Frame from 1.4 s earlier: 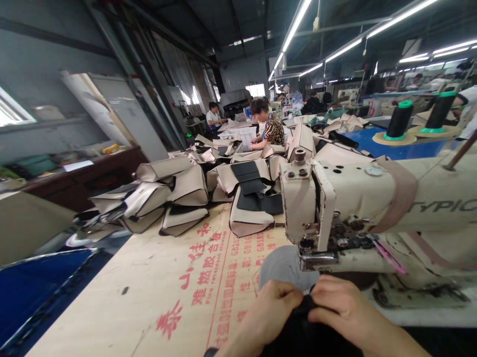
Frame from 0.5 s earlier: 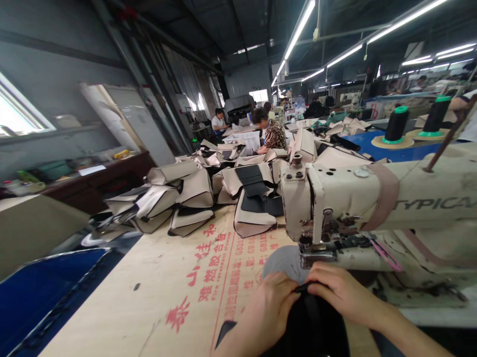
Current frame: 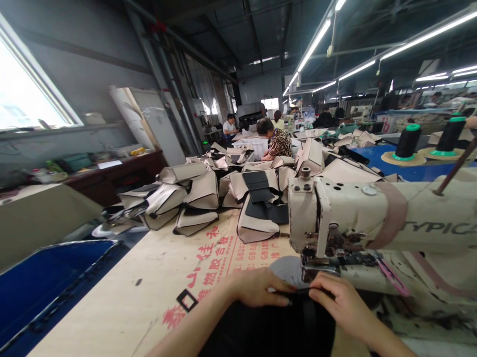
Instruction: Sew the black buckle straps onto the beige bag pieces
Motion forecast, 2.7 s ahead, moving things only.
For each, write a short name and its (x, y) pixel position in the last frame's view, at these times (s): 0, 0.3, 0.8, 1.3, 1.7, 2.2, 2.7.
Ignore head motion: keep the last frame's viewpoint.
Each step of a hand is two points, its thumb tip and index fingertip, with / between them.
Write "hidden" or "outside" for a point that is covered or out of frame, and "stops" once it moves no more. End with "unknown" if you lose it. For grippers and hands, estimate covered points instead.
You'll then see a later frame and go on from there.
beige bag with black lining and buckle strap: (277, 329) (286, 322) (289, 329) (300, 334) (298, 334) (299, 345) (301, 340)
left hand: (284, 307)/(302, 301) (285, 287)/(292, 294) (293, 294)/(302, 284) (297, 295)/(306, 299) (293, 303)/(301, 292) (299, 299)/(309, 290) (298, 294)/(303, 295)
right hand: (308, 294)/(313, 302) (305, 291)/(309, 300) (309, 291)/(312, 301) (306, 299)/(302, 299) (306, 291)/(309, 304) (309, 291)/(315, 307) (314, 296)/(304, 292)

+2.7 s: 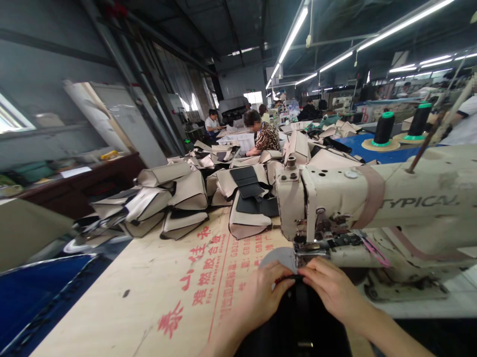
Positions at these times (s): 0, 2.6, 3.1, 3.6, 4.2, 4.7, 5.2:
beige bag with black lining and buckle strap: (297, 323) (262, 258) (248, 274) (233, 291) (236, 278) (237, 275) (236, 272)
right hand: (307, 281)/(297, 278) (299, 248)/(290, 253) unknown

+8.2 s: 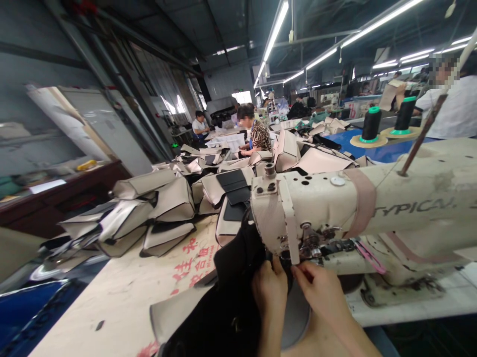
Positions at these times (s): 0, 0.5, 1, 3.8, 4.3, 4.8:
beige bag with black lining and buckle strap: (220, 307) (220, 311) (219, 316) (189, 290) (179, 323) outside
left hand: (273, 260)/(276, 271) (273, 262)/(277, 272) (274, 259)/(276, 275) (217, 254)/(223, 258) (247, 272)/(235, 260) (185, 328)/(185, 305)

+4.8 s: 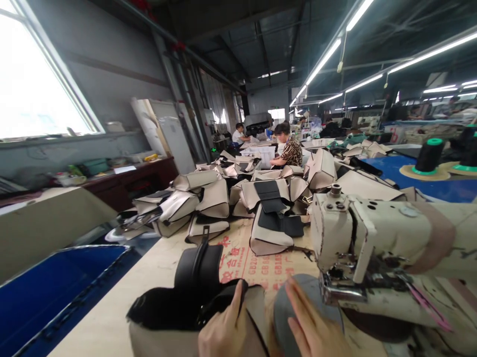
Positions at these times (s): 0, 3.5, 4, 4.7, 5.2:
beige bag with black lining and buckle strap: hidden outside outside (325, 347) (334, 355)
left hand: (236, 304)/(239, 284) outside (246, 304)/(257, 296) (316, 347)/(315, 322) outside/(343, 338)
right hand: (301, 323)/(289, 292) outside/(250, 356) (289, 353)/(268, 317) (353, 354)/(332, 318) (346, 351)/(335, 341)

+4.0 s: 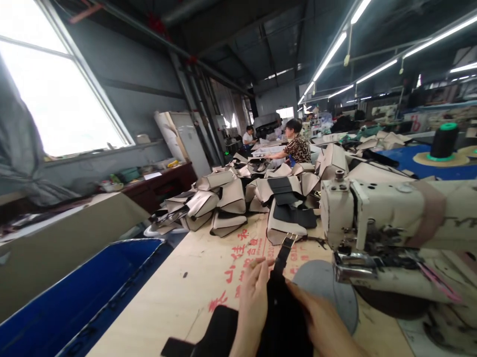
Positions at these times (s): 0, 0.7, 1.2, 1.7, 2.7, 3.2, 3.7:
beige bag with black lining and buckle strap: (272, 325) (333, 306) (339, 308) (336, 309) (337, 322) (326, 325) (330, 310)
left hand: (266, 268)/(274, 265) (325, 305)/(324, 287) (344, 312)/(347, 296) (337, 281)/(328, 293) (327, 320)/(327, 285) (318, 298)/(328, 282) (321, 289)/(329, 288)
right hand: (303, 311)/(283, 283) (358, 313)/(339, 285) (350, 305)/(341, 301) (349, 299)/(344, 301) (351, 307)/(339, 293) (347, 298)/(335, 290) (342, 295)/(332, 286)

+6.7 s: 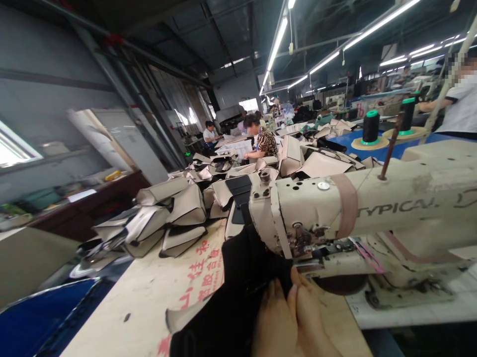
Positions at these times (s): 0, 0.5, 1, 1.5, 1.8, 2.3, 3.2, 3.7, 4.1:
left hand: (289, 292)/(284, 283) (285, 261)/(285, 274) (281, 261)/(286, 277) (281, 269)/(281, 269) (281, 266)/(280, 268) (280, 263)/(280, 274) (280, 260)/(279, 273) (278, 259)/(279, 271) (279, 260)/(279, 276)
right hand: (294, 267)/(283, 272) (294, 269)/(284, 279) (293, 274)/(293, 275) (291, 267)/(294, 285) (291, 267)/(289, 281) (289, 267)/(288, 279) (289, 265)/(298, 286) unknown

